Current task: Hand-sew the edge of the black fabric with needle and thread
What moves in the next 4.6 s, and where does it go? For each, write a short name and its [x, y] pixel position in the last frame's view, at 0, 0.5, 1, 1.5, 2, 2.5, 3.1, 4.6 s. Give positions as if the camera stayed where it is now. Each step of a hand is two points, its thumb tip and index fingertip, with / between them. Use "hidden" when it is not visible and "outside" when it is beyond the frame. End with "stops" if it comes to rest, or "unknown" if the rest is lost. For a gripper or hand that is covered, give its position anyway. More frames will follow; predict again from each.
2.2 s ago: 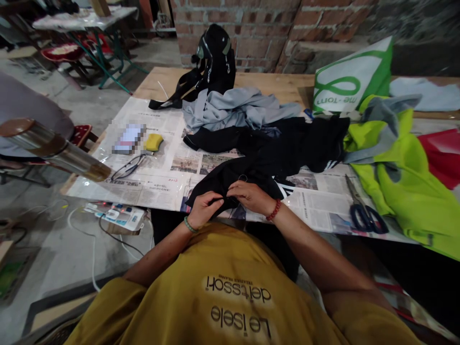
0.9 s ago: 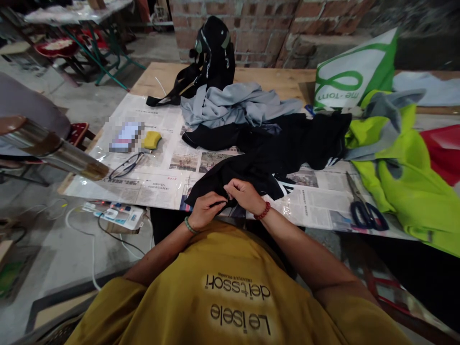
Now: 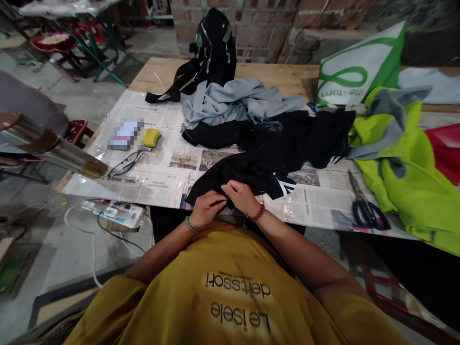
sewing needle with thread: [224, 189] [236, 183] [226, 197] [227, 195] [228, 194] [225, 195] [226, 191] [269, 154]
right hand: [222, 186]/[229, 196] [242, 181]/[237, 175] [229, 202]/[226, 199] [230, 198]/[228, 198] [233, 197]/[228, 196] [228, 195]/[225, 196] [229, 191]/[227, 192] [279, 150]/[283, 148]

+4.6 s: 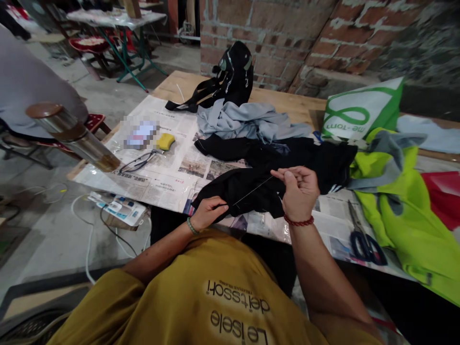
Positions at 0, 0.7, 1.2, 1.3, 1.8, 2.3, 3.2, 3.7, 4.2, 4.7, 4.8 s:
black garment with white stripes: [255, 180] [255, 181] [256, 182] [256, 182] [256, 182] [256, 182] [255, 182] [256, 182] [256, 185] [264, 189] [267, 189]
sewing needle with thread: [277, 173] [228, 214] [228, 214] [228, 214] [230, 214] [231, 212] [229, 212] [229, 210] [232, 202] [235, 207] [235, 206]
left hand: [228, 206]/[228, 210] [223, 209]/[225, 207] [225, 211]/[229, 209] [225, 211]/[230, 210] [226, 213]/[233, 213] [225, 216]/[233, 210] [223, 213]/[228, 213] stops
right hand: [288, 172]/[291, 171] [230, 219]/[228, 222] [230, 219]/[227, 224] [229, 220]/[227, 224] [231, 217]/[230, 224] [231, 216]/[229, 219] [230, 214]/[229, 218] [231, 212]/[229, 218] [241, 196]/[242, 184] [238, 210]/[245, 196] [239, 211]/[245, 196]

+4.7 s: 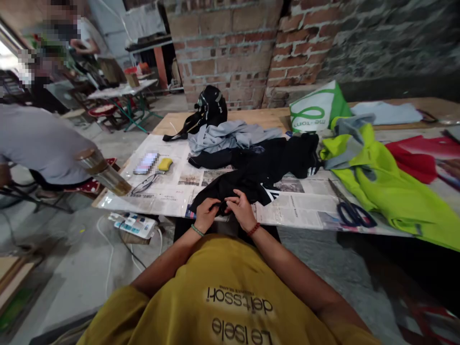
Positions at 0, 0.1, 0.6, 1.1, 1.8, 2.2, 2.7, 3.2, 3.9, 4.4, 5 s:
black garment with white stripes: [244, 179] [247, 178] [239, 177] [233, 178] [239, 178] [243, 179] [242, 179] [242, 179] [241, 178] [235, 186] [239, 182]
sewing needle with thread: [225, 199] [225, 198] [221, 202] [220, 202] [222, 199] [225, 199] [225, 198] [225, 198] [232, 194] [229, 175] [235, 155]
right hand: [227, 200]/[233, 190] [228, 200]/[232, 189] [220, 203]/[221, 200] [219, 200]/[222, 202] [223, 198]/[224, 199] [226, 196]/[229, 197] [226, 195]/[228, 197] [227, 193]/[229, 195] [231, 189]/[233, 191] [234, 166]/[237, 169] [237, 148]/[239, 150]

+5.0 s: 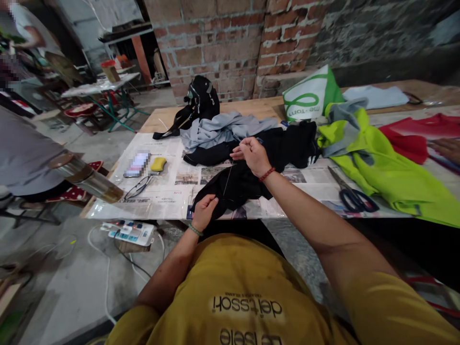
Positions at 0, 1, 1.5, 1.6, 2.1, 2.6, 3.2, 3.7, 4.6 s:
sewing needle with thread: [236, 150] [222, 196] [221, 197] [221, 197] [224, 196] [221, 195] [220, 192] [218, 204] [219, 202]
right hand: [238, 142]/[240, 145] [228, 197]/[219, 200] [230, 199]/[218, 201] [230, 199]/[218, 201] [225, 194]/[223, 186] [220, 192]/[224, 198] [224, 190]/[220, 193] [218, 209]/[216, 206] [221, 203]/[218, 205]

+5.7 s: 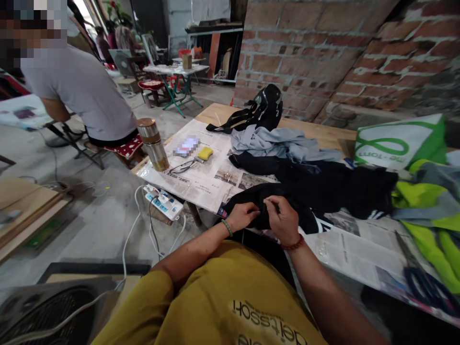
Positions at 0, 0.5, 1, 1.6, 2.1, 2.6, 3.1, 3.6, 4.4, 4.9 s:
black garment with white stripes: [291, 192] [281, 198] [290, 198] [289, 196] [291, 197] [295, 199] [299, 201] [300, 204] [299, 201] [294, 202]
sewing needle with thread: [264, 201] [279, 188] [317, 175] [313, 174] [320, 187] [329, 220] [307, 251] hidden hidden hidden
left hand: [259, 212]/[260, 213] [258, 212]/[258, 214] [258, 211]/[258, 213] [257, 211]/[257, 212] [257, 211]/[257, 211] [265, 226]/[270, 217] [255, 228]/[272, 224] [265, 253]/[275, 251] [294, 255]/[301, 238] [291, 253]/[300, 237]
right hand: [266, 203]/[265, 203] [288, 183]/[287, 182] [324, 167]/[325, 166] [316, 173]/[319, 172] [323, 185]/[324, 185] [337, 220]/[333, 220] [312, 252]/[305, 253] unknown

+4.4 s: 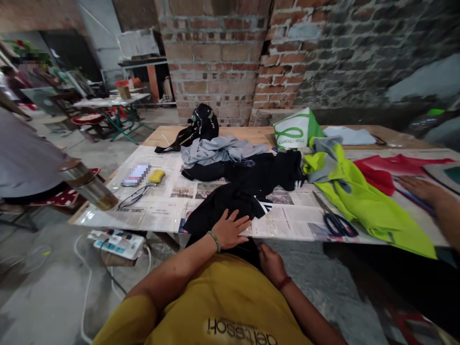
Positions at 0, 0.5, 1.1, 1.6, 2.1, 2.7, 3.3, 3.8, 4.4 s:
black garment with white stripes: [241, 194] [238, 195] [239, 193] [235, 197] [238, 175] [238, 192] [237, 187] [239, 189] [241, 190]
sewing needle with thread: hidden hidden hidden [247, 200] [244, 199] [240, 199] [248, 171] [259, 195] [259, 204]
left hand: [248, 240]/[251, 223] [246, 240]/[250, 223] [233, 223]/[237, 215] [193, 199]/[197, 197] [194, 156]/[196, 152] [187, 220]/[190, 216] [185, 202]/[189, 201] [177, 210]/[187, 209] [184, 223]/[186, 217]
right hand: [261, 250]/[257, 251] [276, 260]/[271, 260] [284, 267]/[281, 269] [248, 202]/[244, 201] [247, 189]/[243, 189] [243, 197]/[240, 198] [249, 167]/[249, 170] [261, 191]/[261, 193] [259, 203]/[260, 202]

